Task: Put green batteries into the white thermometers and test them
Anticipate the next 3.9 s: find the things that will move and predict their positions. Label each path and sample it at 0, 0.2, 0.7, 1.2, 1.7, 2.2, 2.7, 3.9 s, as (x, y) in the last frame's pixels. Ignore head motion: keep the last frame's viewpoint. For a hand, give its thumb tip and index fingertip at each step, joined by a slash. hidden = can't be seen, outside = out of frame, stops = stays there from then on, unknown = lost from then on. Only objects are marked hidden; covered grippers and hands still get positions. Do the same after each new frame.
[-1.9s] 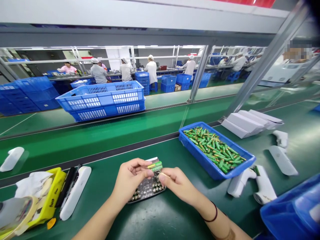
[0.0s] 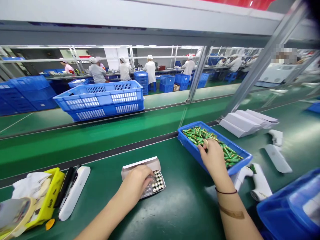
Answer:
craft knife with cream handle: (206, 143) (204, 143) (200, 144) (168, 166) (162, 176) (164, 175) (162, 171) (209, 145)
pair of green batteries: hidden hidden hidden (153, 173) (155, 168) (156, 166) (157, 168) hidden
left hand: (149, 178)/(153, 178) (152, 179)/(155, 182) (157, 188)/(158, 188) (151, 165)/(154, 163) (154, 174)/(153, 166) (154, 171)/(153, 163) (155, 174)/(155, 171) (153, 183)/(156, 187)
right hand: (200, 145)/(206, 149) (199, 145)/(204, 149) (194, 144)/(197, 150) (166, 167)/(169, 176) (157, 177)/(159, 187) (157, 176)/(160, 187) (160, 173)/(162, 185) (203, 144)/(210, 150)

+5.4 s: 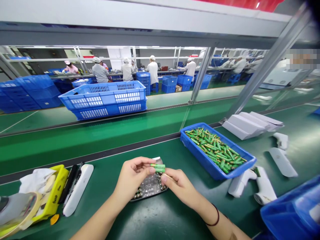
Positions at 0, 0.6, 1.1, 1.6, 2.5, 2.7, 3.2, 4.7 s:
craft knife with cream handle: (165, 175) (173, 166) (180, 159) (230, 146) (183, 150) (183, 150) hidden (167, 170)
pair of green batteries: (158, 168) (164, 179) (167, 164) (224, 141) hidden hidden hidden hidden
pair of green batteries: hidden hidden hidden hidden hidden hidden (158, 192) (159, 169)
left hand: (156, 169)/(156, 163) (162, 182)/(163, 178) (154, 170)/(157, 170) (156, 187)/(159, 187) (157, 189)/(162, 187) (154, 190)/(159, 191) (155, 191)/(159, 194) (160, 174)/(158, 171)
right hand: (161, 175)/(165, 187) (185, 152)/(185, 162) (170, 162)/(178, 166) (222, 145)/(226, 149) (185, 154)/(181, 154) (186, 153)/(183, 156) (210, 148)/(209, 147) (166, 168)/(169, 182)

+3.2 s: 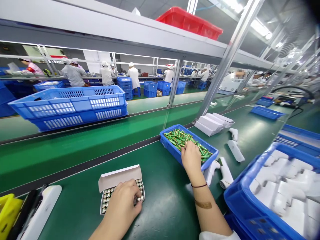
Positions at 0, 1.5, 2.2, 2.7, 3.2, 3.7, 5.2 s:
craft knife with cream handle: hidden (145, 174) (154, 164) (152, 166) (159, 162) (191, 143) (144, 183)
pair of green batteries: (139, 199) (137, 175) (142, 179) (145, 183) (148, 175) hidden hidden
left hand: (136, 199)/(140, 201) (138, 179)/(136, 177) (141, 181)/(145, 177) (142, 183)/(147, 181) (135, 182)/(135, 180) (138, 196)/(143, 197) (136, 176)/(136, 170)
right hand: (184, 146)/(184, 146) (144, 172)/(148, 187) (144, 170)/(152, 171) (146, 176)/(151, 174) (152, 169)/(158, 167) (186, 145)/(189, 147) (137, 185)/(141, 198)

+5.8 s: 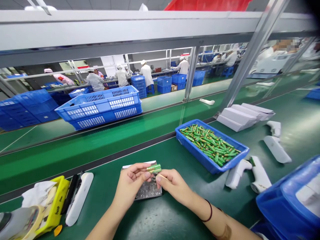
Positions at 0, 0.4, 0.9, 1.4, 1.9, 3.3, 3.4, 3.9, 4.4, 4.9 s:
craft knife with cream handle: (161, 176) (160, 170) (167, 165) (174, 161) (198, 143) (164, 171) (159, 179) (159, 178) (166, 166) (169, 163)
pair of green batteries: (154, 169) (152, 170) (157, 167) (160, 173) (188, 145) hidden hidden hidden hidden hidden
left hand: (153, 173)/(152, 166) (153, 175)/(151, 173) (155, 172)/(152, 171) (160, 173)/(164, 170) (150, 173)/(150, 167) (148, 167)/(148, 160) (151, 170)/(149, 163) (154, 176)/(152, 167) (148, 174)/(150, 173) (155, 180)/(163, 175)
right hand: (155, 177)/(159, 190) (158, 169)/(161, 183) (164, 166)/(169, 179) (162, 164)/(168, 166) (187, 147)/(195, 152) (164, 170)/(169, 181) (158, 180)/(161, 192) (157, 179)/(159, 193) (171, 161)/(173, 174) (160, 170)/(166, 170)

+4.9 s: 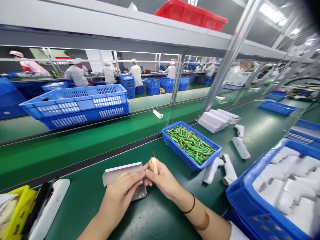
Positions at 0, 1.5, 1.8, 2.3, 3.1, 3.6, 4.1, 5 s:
craft knife with cream handle: (154, 164) (150, 168) (146, 177) (148, 169) (157, 161) (188, 140) (167, 154) (149, 176)
pair of green batteries: hidden (137, 173) (140, 172) (139, 172) (146, 179) hidden hidden hidden
left hand: (140, 181)/(148, 176) (136, 171)/(136, 169) (138, 171)/(138, 165) (139, 178)/(139, 175) (136, 177)/(140, 175) (138, 183)/(141, 187) (137, 173)/(137, 172) (139, 175)/(135, 169)
right hand: (146, 171)/(152, 170) (147, 170)/(151, 181) (140, 181)/(144, 192) (145, 170)/(151, 183) (147, 168)/(156, 167) (182, 141)/(186, 144) (164, 156)/(163, 164) (142, 177)/(145, 188)

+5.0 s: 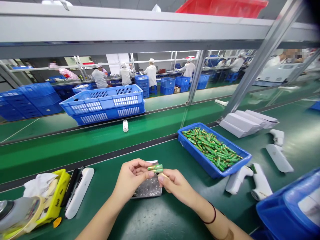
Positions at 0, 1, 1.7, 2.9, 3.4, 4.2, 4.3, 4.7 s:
craft knife with cream handle: (164, 175) hidden (180, 159) (178, 169) (178, 169) (178, 169) (178, 169) hidden
white thermometer: (126, 125) (126, 125) (126, 125) (97, 130) (114, 117) (120, 155) (121, 154) (117, 147)
pair of green batteries: (155, 169) (147, 168) (170, 166) hidden hidden hidden hidden hidden
green battery: hidden hidden hidden hidden hidden (155, 141) (152, 147) (136, 156)
green battery: hidden hidden hidden hidden hidden (158, 151) (154, 157) (150, 161)
left hand: (156, 173)/(152, 167) (149, 172)/(148, 172) (149, 169)/(151, 167) (98, 134)/(95, 135) (109, 123)/(108, 119) (118, 124)/(122, 116) (118, 124)/(124, 117) (112, 124)/(117, 117)
right hand: (158, 175)/(161, 187) (184, 154)/(181, 163) (170, 164)/(179, 164) (197, 143)/(197, 140) (201, 138)/(199, 139) (156, 134)/(156, 133) (151, 140)/(149, 138) (136, 162)/(133, 160)

